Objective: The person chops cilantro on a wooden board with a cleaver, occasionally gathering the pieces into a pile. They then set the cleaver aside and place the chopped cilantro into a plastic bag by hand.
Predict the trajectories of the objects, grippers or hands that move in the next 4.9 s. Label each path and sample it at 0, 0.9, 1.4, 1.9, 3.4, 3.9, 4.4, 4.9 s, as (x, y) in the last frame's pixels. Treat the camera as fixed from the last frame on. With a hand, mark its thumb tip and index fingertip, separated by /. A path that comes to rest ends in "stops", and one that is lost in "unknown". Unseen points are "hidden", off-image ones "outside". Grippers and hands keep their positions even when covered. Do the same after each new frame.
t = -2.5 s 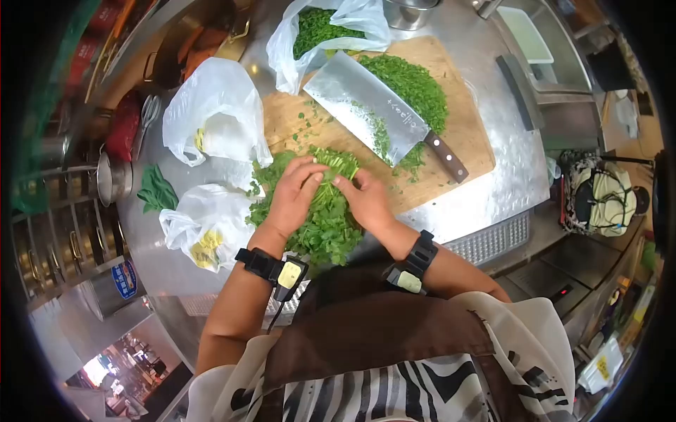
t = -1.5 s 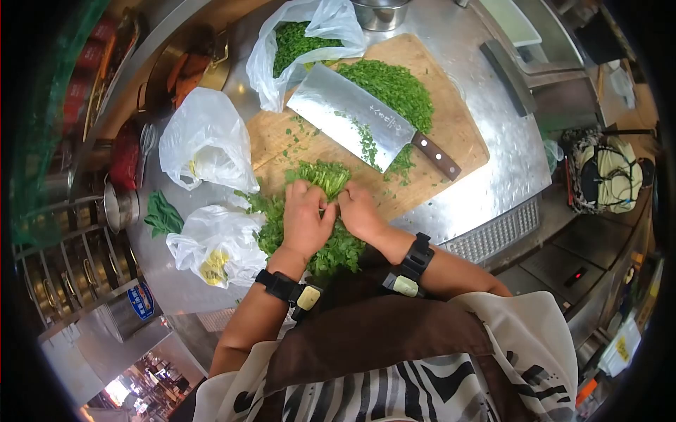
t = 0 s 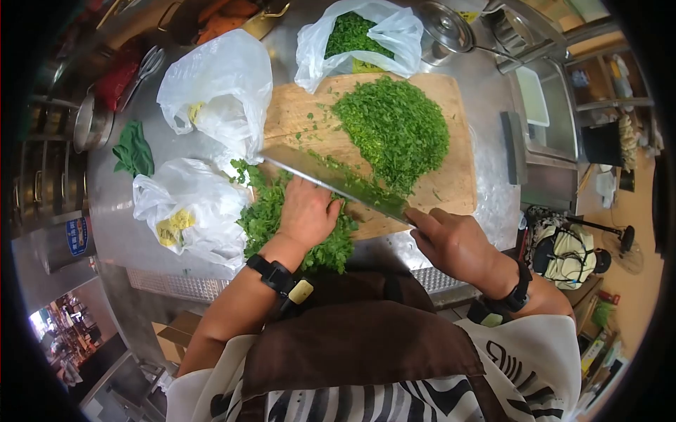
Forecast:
steel cleaver with wooden handle: (346, 186) (347, 190) (346, 191) (333, 177) (342, 204) (330, 198) (322, 182) (311, 184)
left hand: (334, 203)/(332, 186) (335, 204)/(332, 186) (334, 204)/(332, 185) (333, 202)/(325, 185) (328, 207)/(319, 193) (326, 205)/(316, 199) stops
right hand: (419, 238)/(412, 212) (423, 235)/(419, 216) (426, 235)/(422, 220) (404, 214)/(403, 205) (424, 241)/(426, 236) (407, 229)/(412, 224) (385, 208)/(390, 202) (376, 208)/(376, 201)

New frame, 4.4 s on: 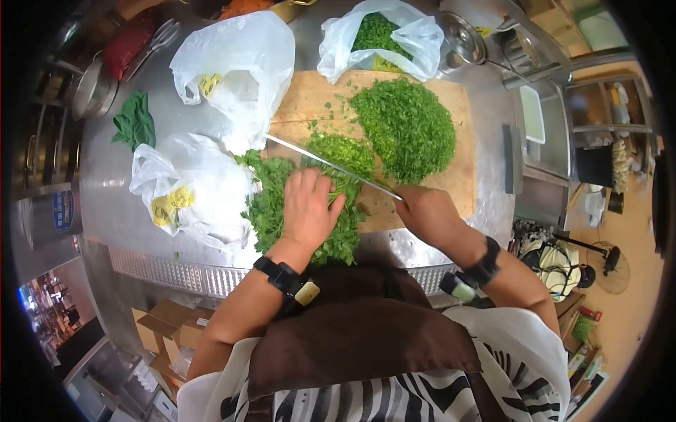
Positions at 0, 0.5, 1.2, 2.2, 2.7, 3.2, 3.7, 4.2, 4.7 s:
steel cleaver with wooden handle: (340, 169) (326, 171) (331, 172) (350, 192) (350, 188) (327, 165) (386, 124) (390, 131) (390, 131)
bunch of leafy cilantro: (302, 210) (300, 212) (300, 213) (297, 214) (299, 214) (305, 207) (331, 195) (335, 194) (326, 193)
left hand: (339, 196)/(330, 187) (339, 201)/(328, 189) (335, 202)/(328, 189) (333, 200)/(324, 190) (334, 202)/(325, 192) (344, 218)/(327, 189) (356, 188)/(343, 162) (348, 197)/(345, 168) (325, 163)/(321, 159)
right hand: (399, 201)/(403, 196) (388, 200)/(388, 194) (388, 202)/(390, 198) (419, 229)/(425, 228) (417, 225)/(425, 224) (379, 196)/(387, 196) (419, 169)/(435, 168) (366, 200)/(380, 198) (355, 197)/(367, 195)

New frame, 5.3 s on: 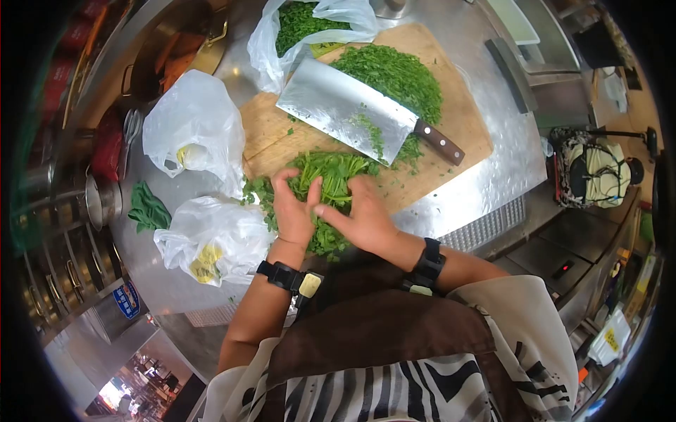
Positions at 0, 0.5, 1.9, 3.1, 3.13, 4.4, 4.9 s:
steel cleaver with wooden handle: (355, 112) (355, 112) (351, 113) (339, 184) (339, 185) (335, 168) (350, 190)
bunch of leafy cilantro: (317, 203) (323, 204) (319, 203) (312, 215) (312, 214) (312, 216) (315, 220)
left hand: (316, 180)/(298, 180) (315, 182)/(304, 185) (350, 187)/(338, 186) (346, 189)/(337, 178) (346, 189)/(337, 178) (344, 189)/(333, 179) (343, 196)/(332, 183)
right hand: (329, 203)/(343, 189) (338, 189)/(357, 183) (432, 139)/(435, 122) (445, 225)/(427, 201) (446, 227)/(428, 202) (408, 189)/(398, 174) (444, 221)/(432, 201)

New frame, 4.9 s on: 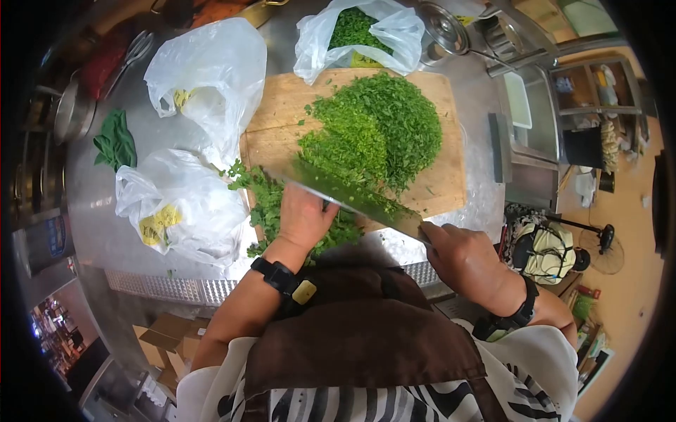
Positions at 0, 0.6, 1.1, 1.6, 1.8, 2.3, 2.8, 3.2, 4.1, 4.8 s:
steel cleaver with wooden handle: (354, 197) (350, 200) (333, 184) (324, 172) (345, 200) (333, 181) (318, 176) (348, 204) (318, 176) (318, 176)
left hand: (333, 201)/(329, 185) (332, 200)/(327, 185) (332, 198)/(328, 185) (334, 198)/(329, 188) (330, 199)/(326, 189) (331, 196)/(325, 186) (331, 201)/(325, 191) (329, 201)/(325, 188) (328, 203)/(321, 196) (328, 204)/(322, 198)
right hand: (431, 248)/(426, 228) (429, 246)/(430, 230) (407, 218)/(403, 203) (389, 206)/(386, 193) (426, 240)/(425, 228) (400, 212)/(396, 199) (381, 204)/(378, 194) (422, 247)/(423, 236) (378, 210)/(376, 199) (379, 210)/(382, 204)

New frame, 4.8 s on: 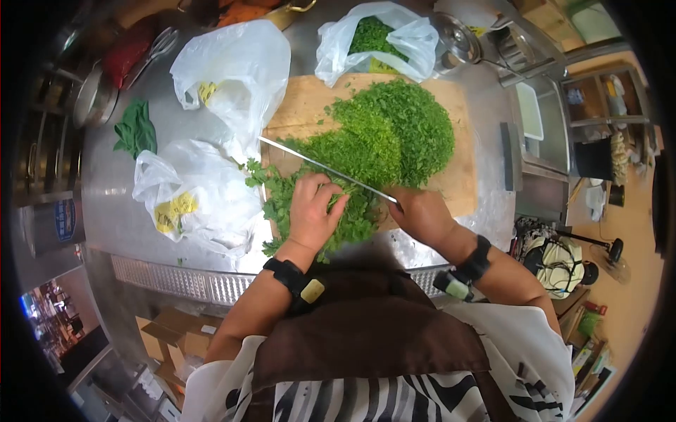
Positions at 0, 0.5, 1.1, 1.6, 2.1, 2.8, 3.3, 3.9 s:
steel cleaver with wooden handle: (335, 171) (332, 176) (344, 184) (358, 151) (362, 156) (408, 132) stops
bunch of leafy cilantro: (315, 212) (315, 210) (314, 212) (328, 190) (330, 189) (334, 193) (328, 194) (325, 198)
left hand: (343, 200)/(337, 193) (342, 198)/(336, 191) (342, 197)/(334, 191) (350, 191)/(346, 175) (351, 177)/(347, 170) (334, 165)/(324, 165) (333, 167)/(322, 173) (343, 178)/(326, 172)
right hand: (392, 206)/(395, 201) (390, 210)/(395, 208) (401, 220)/(406, 215) (404, 193)/(409, 192) (412, 202)/(415, 194) (429, 169)/(431, 181) (355, 196)/(375, 193) (348, 191)/(358, 192)

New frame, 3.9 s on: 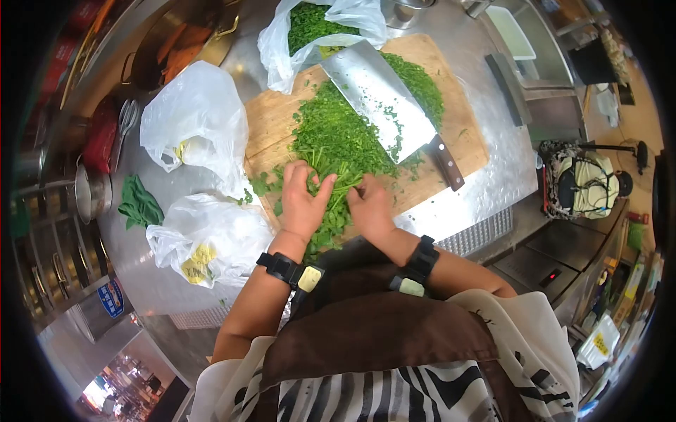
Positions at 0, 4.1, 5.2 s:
steel cleaver with wooden handle: (384, 107) (357, 101) (349, 180)
bunch of leafy cilantro: (325, 206) (343, 204) (321, 211)
left hand: (335, 181)/(315, 182) (338, 199)/(334, 195) (344, 189)/(338, 174)
right hand: (347, 190)/(357, 186) (424, 159)/(423, 146) (430, 206)/(414, 190)

